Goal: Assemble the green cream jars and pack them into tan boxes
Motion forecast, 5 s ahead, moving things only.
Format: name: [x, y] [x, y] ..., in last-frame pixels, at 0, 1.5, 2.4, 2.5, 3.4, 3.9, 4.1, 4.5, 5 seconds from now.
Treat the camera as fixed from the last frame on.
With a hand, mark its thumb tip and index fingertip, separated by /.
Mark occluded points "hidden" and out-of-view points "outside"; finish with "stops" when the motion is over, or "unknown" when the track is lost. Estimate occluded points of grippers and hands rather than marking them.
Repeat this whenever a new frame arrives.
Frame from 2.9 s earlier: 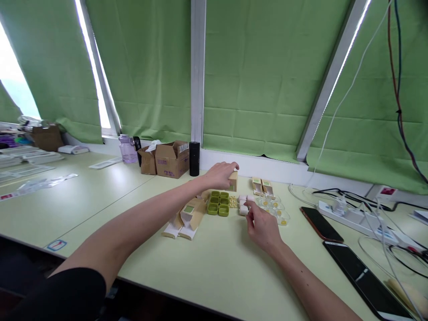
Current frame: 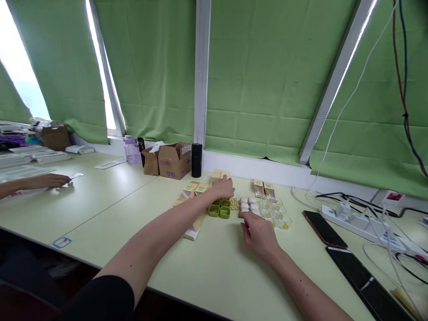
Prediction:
green jar base: [225, 212] [237, 213] [240, 208] [240, 208] [242, 211] [234, 204] [227, 197] stops
left hand: [234, 190]/[231, 184] [224, 222]/[228, 224] [234, 213]/[235, 204] [234, 212]/[235, 204] [234, 218]/[242, 198] [232, 212]/[235, 197] [227, 206]/[227, 190] stops
right hand: [246, 225]/[239, 220] [242, 222]/[241, 207] [242, 219]/[246, 202] [242, 218]/[246, 202] [242, 218]/[244, 205] [243, 217]/[242, 206] [245, 222]/[237, 216] [240, 220]/[236, 218] [242, 216]/[238, 214]

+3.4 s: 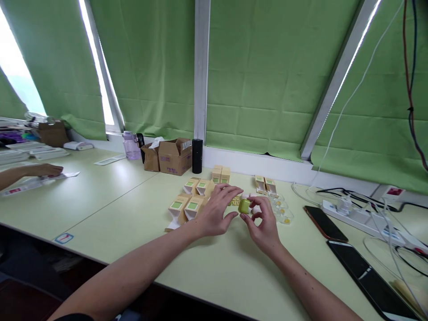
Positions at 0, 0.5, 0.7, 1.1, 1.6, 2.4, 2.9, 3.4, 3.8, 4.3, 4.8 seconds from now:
green jar base: [245, 206] [236, 199] [229, 192] [229, 193] [228, 192] [234, 199] [237, 203] [238, 205] [239, 207] stops
small yellow-green ring piece: hidden hidden hidden hidden [238, 202] [247, 202] [245, 204] [243, 205] hidden hidden hidden
left hand: [236, 213]/[245, 192] [234, 207]/[237, 192] [229, 202]/[229, 186] [231, 203]/[227, 187] [232, 202]/[227, 185] [235, 209]/[234, 194] [237, 212]/[237, 197] [239, 214]/[239, 198] [239, 216]/[242, 201] stops
right hand: [244, 213]/[247, 200] [245, 211]/[244, 201] [247, 217]/[239, 211] [242, 215]/[238, 213] [244, 211]/[240, 209] [249, 200]/[247, 202] [248, 202]/[249, 203] [248, 208]/[244, 203] [247, 209]/[242, 207] [247, 209]/[243, 208] [246, 209]/[241, 211]

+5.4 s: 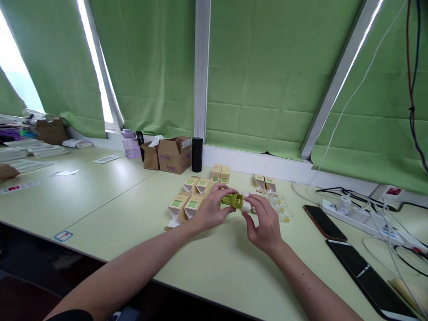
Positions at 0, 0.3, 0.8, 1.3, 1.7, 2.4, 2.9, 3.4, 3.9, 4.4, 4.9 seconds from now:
left hand: [235, 208]/[238, 194] [239, 214]/[241, 194] [236, 204]/[235, 208] [235, 204]/[234, 210] [236, 203]/[234, 210] [233, 201]/[231, 209] [235, 208]/[237, 192] [237, 210]/[243, 196] stops

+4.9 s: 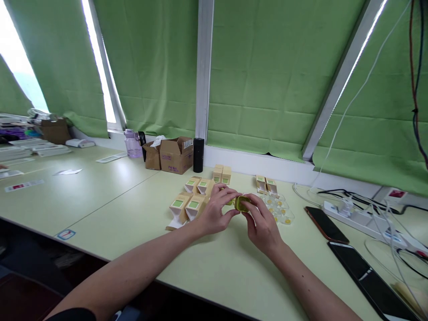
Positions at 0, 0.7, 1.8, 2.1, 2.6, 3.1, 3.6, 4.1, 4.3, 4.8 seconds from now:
green jar base: [241, 204] [247, 199] [237, 196] [234, 195] [234, 195] [233, 194] [234, 196] [235, 199] [236, 200] [238, 203]
white rounded jar insert: hidden hidden [256, 209] [256, 207] [256, 204] [252, 200] [253, 204] [249, 202] [247, 203] [246, 205]
left hand: [239, 209]/[244, 195] [236, 208]/[241, 192] [237, 205]/[237, 188] [237, 205]/[235, 189] [238, 206]/[234, 190] [237, 204]/[235, 187] [237, 206]/[237, 190] [236, 208]/[237, 192] [237, 209]/[238, 193] [238, 213]/[241, 197]
right hand: [248, 212]/[239, 201] [251, 203]/[247, 202] [259, 202]/[257, 199] [261, 210]/[255, 206] [260, 207]/[258, 204] [256, 200]/[251, 198] [250, 208]/[250, 198] [248, 204]/[246, 196] [247, 203]/[246, 198] [245, 205]/[243, 203]

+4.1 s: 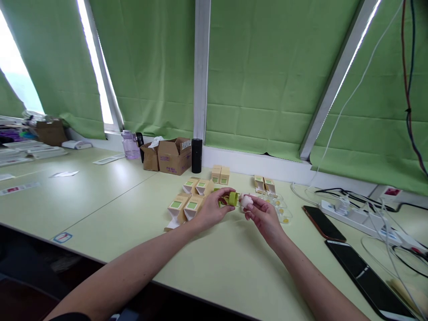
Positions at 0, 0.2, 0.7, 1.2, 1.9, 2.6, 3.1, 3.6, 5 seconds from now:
white rounded jar insert: [247, 202] [246, 203] [244, 205] [244, 206] [245, 204] [242, 204] [241, 207] stops
left hand: [235, 208]/[235, 193] [235, 210]/[237, 194] [237, 213]/[240, 197] [238, 215]/[241, 198] [241, 213]/[242, 193] [242, 206]/[242, 191] [245, 209]/[245, 196] [242, 207]/[244, 196] [248, 211]/[244, 195]
right hand: [247, 204]/[244, 197] [245, 204]/[244, 198] [243, 205]/[242, 203] [244, 204]/[241, 205] [244, 200]/[242, 200] [240, 213]/[242, 198] stops

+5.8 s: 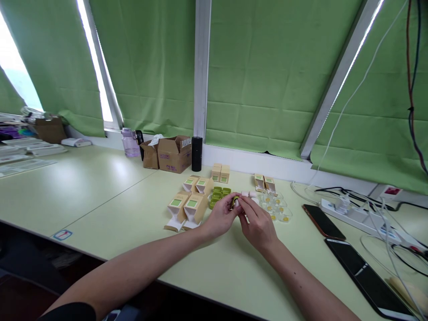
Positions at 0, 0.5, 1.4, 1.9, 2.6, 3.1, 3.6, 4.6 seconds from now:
green jar base: [234, 202] [234, 201] [242, 199] [243, 201] [240, 203] [233, 190] [228, 187] [223, 186]
white rounded jar insert: [237, 203] [238, 202] [247, 197] [247, 198] [247, 199] [237, 195] [232, 190] [229, 186]
clear jar cover with yellow dot: hidden hidden hidden hidden [278, 215] [272, 212] [260, 205] [244, 200]
left hand: [246, 205]/[245, 197] [246, 205]/[245, 195] [227, 193]/[229, 197] [239, 213]/[245, 196] [238, 208]/[242, 196] [237, 193]/[235, 190] [232, 188]/[231, 191] [226, 183]/[228, 189]
right hand: [242, 209]/[237, 195] [242, 210]/[238, 194] [244, 203]/[247, 194] [250, 197]/[244, 200] [252, 196]/[246, 210] [274, 208]/[273, 209] [260, 209]/[262, 210] [239, 201]/[247, 191]

